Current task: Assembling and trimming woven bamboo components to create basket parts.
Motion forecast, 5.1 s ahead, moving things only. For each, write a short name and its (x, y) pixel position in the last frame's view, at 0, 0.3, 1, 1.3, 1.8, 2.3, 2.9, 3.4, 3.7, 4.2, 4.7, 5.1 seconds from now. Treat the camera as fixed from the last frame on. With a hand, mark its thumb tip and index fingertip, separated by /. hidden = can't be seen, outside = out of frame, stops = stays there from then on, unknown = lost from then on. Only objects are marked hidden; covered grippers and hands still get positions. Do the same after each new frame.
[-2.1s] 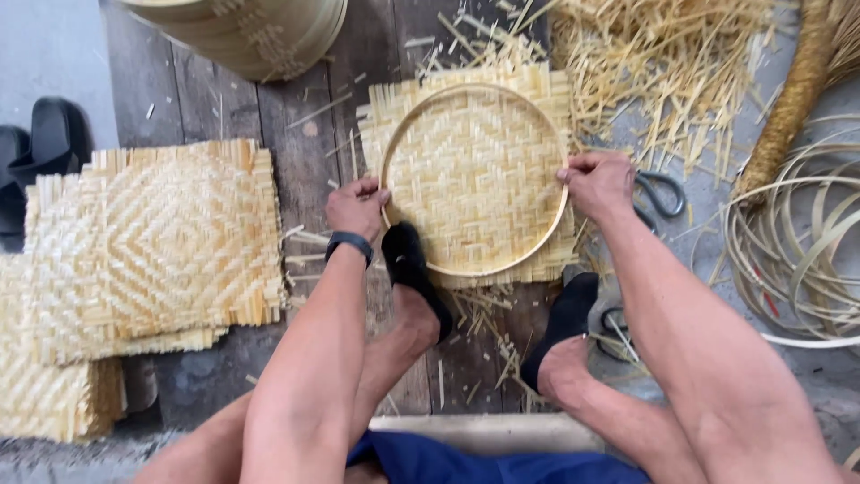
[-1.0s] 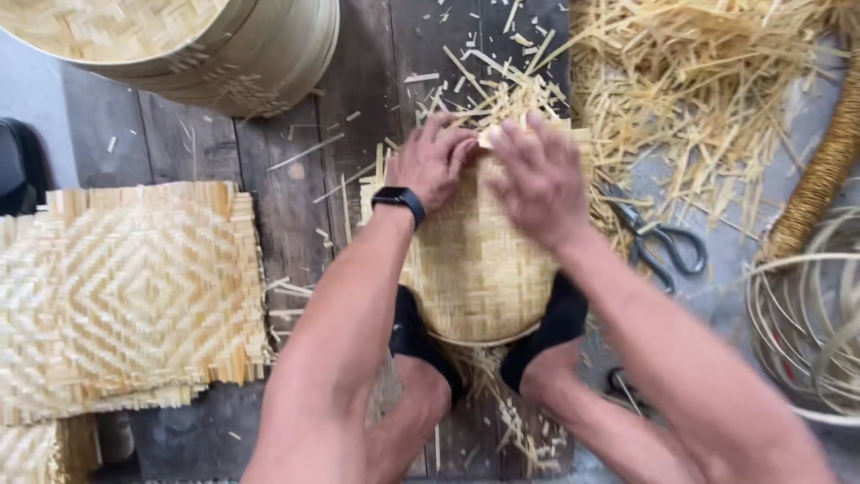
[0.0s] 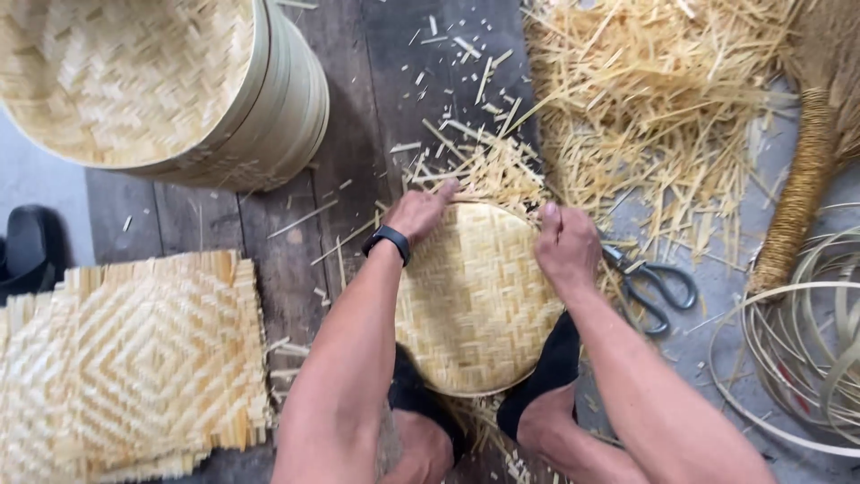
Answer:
square woven bamboo mat: (477, 296) (489, 294) (459, 272) (462, 291) (489, 326) (495, 313) (494, 319) (493, 315) (492, 324) (489, 320) (499, 331) (504, 333)
thin bamboo hoop: (477, 297) (489, 294) (460, 275) (462, 286) (490, 327) (494, 314) (494, 320) (494, 315) (493, 324) (491, 320) (500, 332) (505, 333)
large grey scissors: (632, 273) (632, 273) (632, 273) (632, 273) (632, 273) (630, 313) (604, 302) (603, 271) (596, 276) (586, 263) (567, 268) (567, 265)
left hand: (463, 181)/(445, 214) (405, 218)/(402, 248) (343, 266)/(359, 282) (317, 306)/(348, 290) (411, 305)/(389, 292) (543, 329)/(505, 272) (542, 338)/(519, 274) (533, 362)/(532, 292) (513, 370)/(535, 303) (545, 327)/(483, 293) (538, 361)/(508, 301) (529, 380)/(522, 315)
right hand: (547, 198)/(542, 217) (517, 195)/(525, 226) (588, 258)/(583, 263) (617, 278)/(573, 271) (629, 313)/(627, 297) (643, 347)/(642, 322) (626, 317)/(636, 319) (608, 292)/(631, 277) (624, 284)/(633, 279) (607, 274)/(627, 264) (595, 276)/(614, 264) (589, 270)/(610, 257)

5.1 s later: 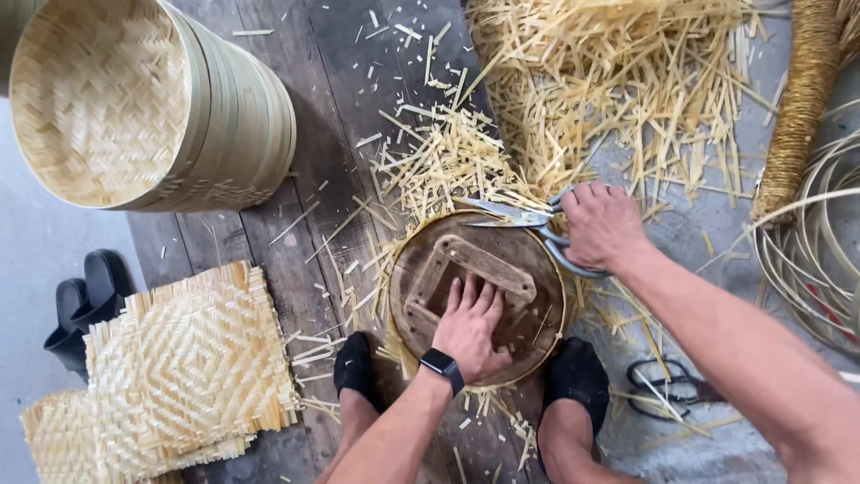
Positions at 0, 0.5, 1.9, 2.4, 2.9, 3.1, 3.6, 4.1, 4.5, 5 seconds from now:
large grey scissors: (540, 221) (536, 216) (566, 242) (547, 230) (552, 228) (544, 220) (541, 208) (557, 221) (575, 214) (614, 205)
left hand: (503, 338)/(491, 277) (454, 350)/(484, 301) (530, 280)/(461, 259) (529, 290)/(461, 262) (521, 318)/(474, 264) (518, 328)/(479, 266) (497, 359)/(495, 286) (466, 371)/(493, 307) (476, 373)/(493, 321) (504, 292)/(489, 299)
right hand: (561, 222)/(582, 205) (573, 221)/(582, 214) (571, 267)/(602, 236) (563, 249)/(590, 237) (585, 232)/(595, 225) (564, 230)/(594, 221) (566, 222)/(587, 213) (589, 223)/(604, 228) (584, 237)/(611, 214) (618, 235)/(656, 212)

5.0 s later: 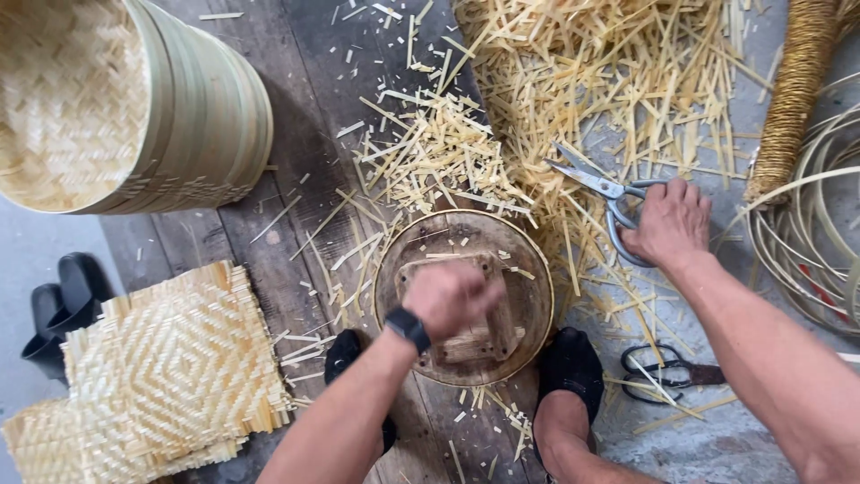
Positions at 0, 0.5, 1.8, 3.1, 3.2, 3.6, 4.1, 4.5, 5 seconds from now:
square woven bamboo mat: (464, 297) (475, 297) (472, 286) (405, 277) (365, 261) (394, 262) (424, 272) (426, 189) outside
thin bamboo hoop: (464, 297) (475, 297) (472, 286) (405, 277) (365, 261) (394, 262) (424, 272) (426, 189) outside
round wooden mold: (464, 300) (477, 300) (468, 292) (542, 384) (569, 390) (487, 312) (445, 309) (411, 307) (411, 307)
large grey scissors: (613, 192) (626, 207) stops
left hand: (498, 286)/(482, 292) (526, 221)/(510, 219) (398, 324)/(400, 334) (323, 324)/(336, 291) (270, 312)/(306, 311) (253, 258)/(287, 255) (548, 303)/(511, 249) (370, 296)/(389, 280) (78, 190)/(70, 152)
right hand: (616, 222)/(656, 199) (554, 281)/(560, 283) (552, 310)/(560, 297) (671, 320)/(597, 264) (691, 349)/(610, 282) (569, 295)/(521, 285) (544, 343)/(539, 340) (545, 346)/(539, 346) (546, 335)/(545, 337)

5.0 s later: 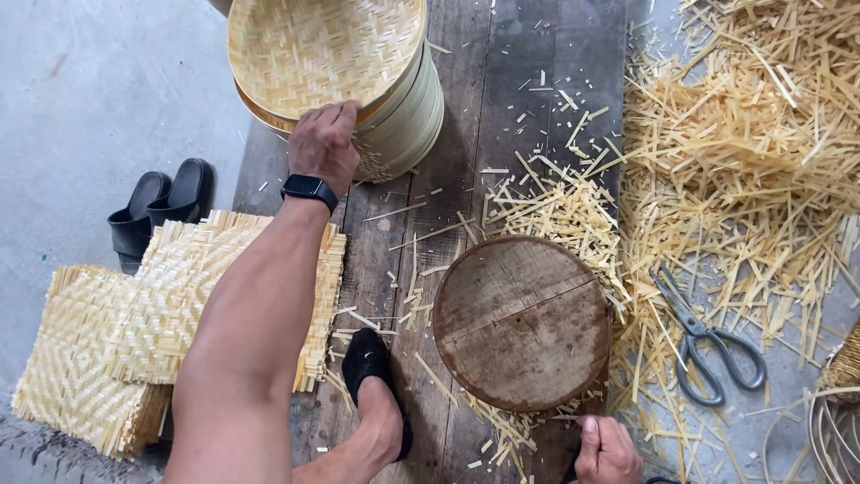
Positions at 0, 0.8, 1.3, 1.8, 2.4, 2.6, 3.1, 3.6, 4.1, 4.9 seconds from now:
square woven bamboo mat: (327, 43) (329, 54) (330, 105) stops
thin bamboo hoop: (327, 43) (329, 54) (330, 105) stops
square woven bamboo mat: (262, 298) (262, 298) (261, 295) (264, 294) (268, 282) (263, 285) (283, 277) (529, 310) stops
left hand: (336, 126)/(356, 102) (342, 135)/(358, 114) (343, 316)/(285, 287) (312, 317)/(303, 319) (312, 354)/(299, 366) (283, 342)/(276, 356) (378, 391)/(373, 374) (574, 413)/(550, 394) (449, 322)/(433, 323) (451, 323)/(431, 324)
right hand: (590, 417)/(584, 421) (590, 416)/(584, 418) (587, 422)/(584, 425) (586, 418)/(584, 421) (583, 414)/(587, 420) (582, 413)/(586, 419) (595, 410)/(595, 407) (603, 369)/(615, 350) (555, 353)/(578, 310) (521, 368)/(525, 322)

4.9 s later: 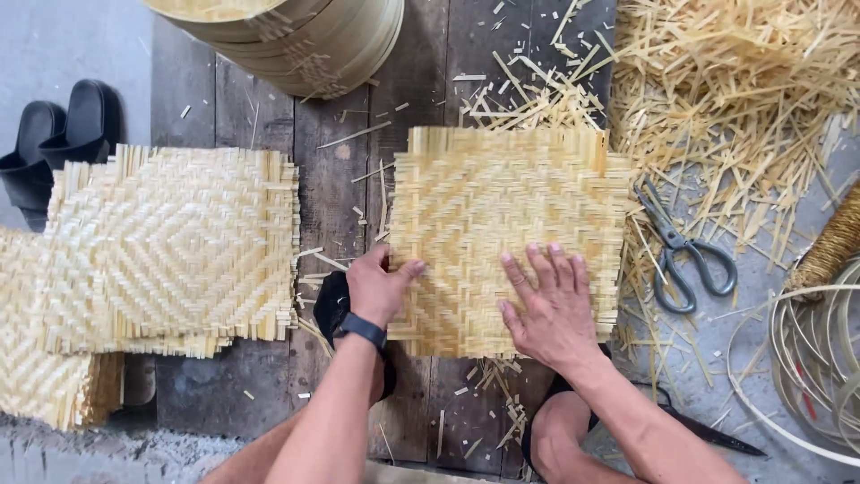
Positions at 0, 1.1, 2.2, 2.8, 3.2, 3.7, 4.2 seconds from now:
square woven bamboo mat: (508, 242) (478, 235) (517, 275) stops
thin bamboo hoop: hidden outside (611, 309) (529, 248) (510, 232) (512, 239) (512, 247)
left hand: (422, 263)/(399, 266) (410, 255)/(370, 236) (439, 229)/(442, 264) (399, 225)/(407, 239) (414, 243)/(403, 237) (421, 246)/(411, 247) (422, 249)/(412, 250)
right hand: (503, 304)/(506, 254) outside (850, 225)/(828, 286) (663, 236)/(652, 233) (609, 238)/(617, 220) (608, 240)/(616, 238) (612, 245)/(619, 242)

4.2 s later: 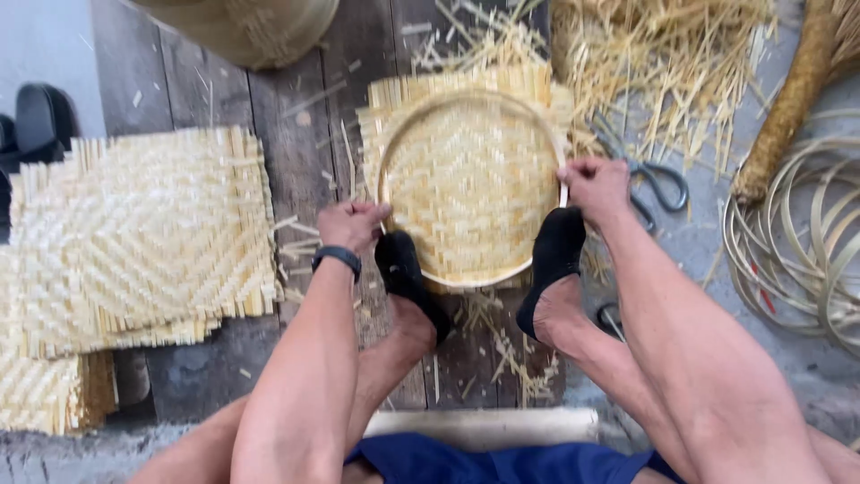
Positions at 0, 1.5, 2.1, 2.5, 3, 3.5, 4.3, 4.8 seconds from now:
large grey scissors: (637, 171) (637, 171) (637, 171) (637, 171) (637, 171) (637, 171) (602, 193) (571, 211)
square woven bamboo mat: (468, 177) (480, 150) (470, 153) (470, 169) (467, 176) (507, 131) (511, 168) (501, 179)
thin bamboo hoop: (472, 187) (473, 186) (464, 189) (465, 189) (457, 180) (464, 157) (481, 199) (474, 203)
left hand: (386, 204)/(378, 207) (456, 94)/(439, 113) (410, 93)/(396, 138) (373, 133)/(375, 162) (353, 137)/(356, 159) (299, 162)/(347, 149) (527, 181)/(450, 147) (536, 206)/(475, 148)
right hand: (562, 169)/(567, 165) (526, 102)/(525, 140) (524, 95)/(524, 141) (596, 126)/(586, 138) (745, 144)/(733, 160) (607, 151)/(561, 151) (611, 232)/(619, 212) (552, 234)/(563, 245)

